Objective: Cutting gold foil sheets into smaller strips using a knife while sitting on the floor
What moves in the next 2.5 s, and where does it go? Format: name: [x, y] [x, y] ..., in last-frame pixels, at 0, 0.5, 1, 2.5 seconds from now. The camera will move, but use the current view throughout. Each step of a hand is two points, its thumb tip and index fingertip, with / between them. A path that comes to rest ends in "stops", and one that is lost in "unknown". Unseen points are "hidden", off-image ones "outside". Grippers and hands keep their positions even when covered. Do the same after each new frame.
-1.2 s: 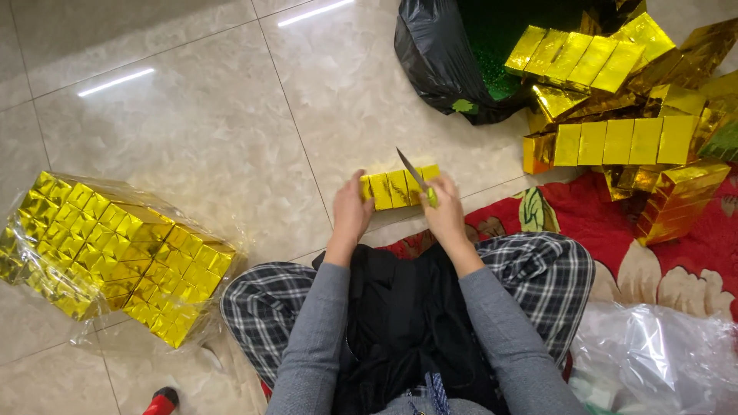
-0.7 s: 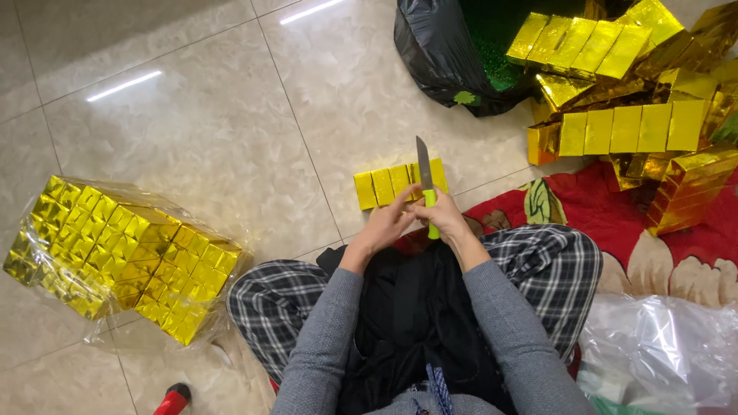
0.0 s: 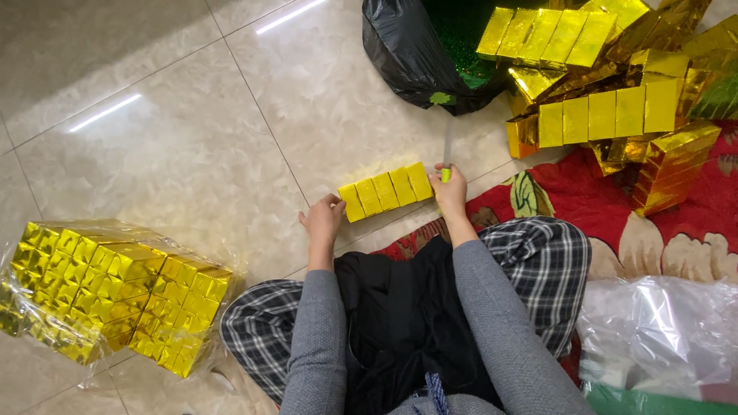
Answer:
knife with lime-green handle: [446, 164] [402, 203] [370, 215] [583, 160]
row of five gold foil blocks: [386, 191] [395, 176] [396, 174] hidden
left hand: [346, 203]/[341, 205] [362, 204]/[362, 205] [361, 209]/[365, 207] [330, 191]/[314, 180]
right hand: [429, 179]/[436, 169] [392, 213]/[399, 191] [376, 231]/[383, 223] [558, 161]/[539, 167]

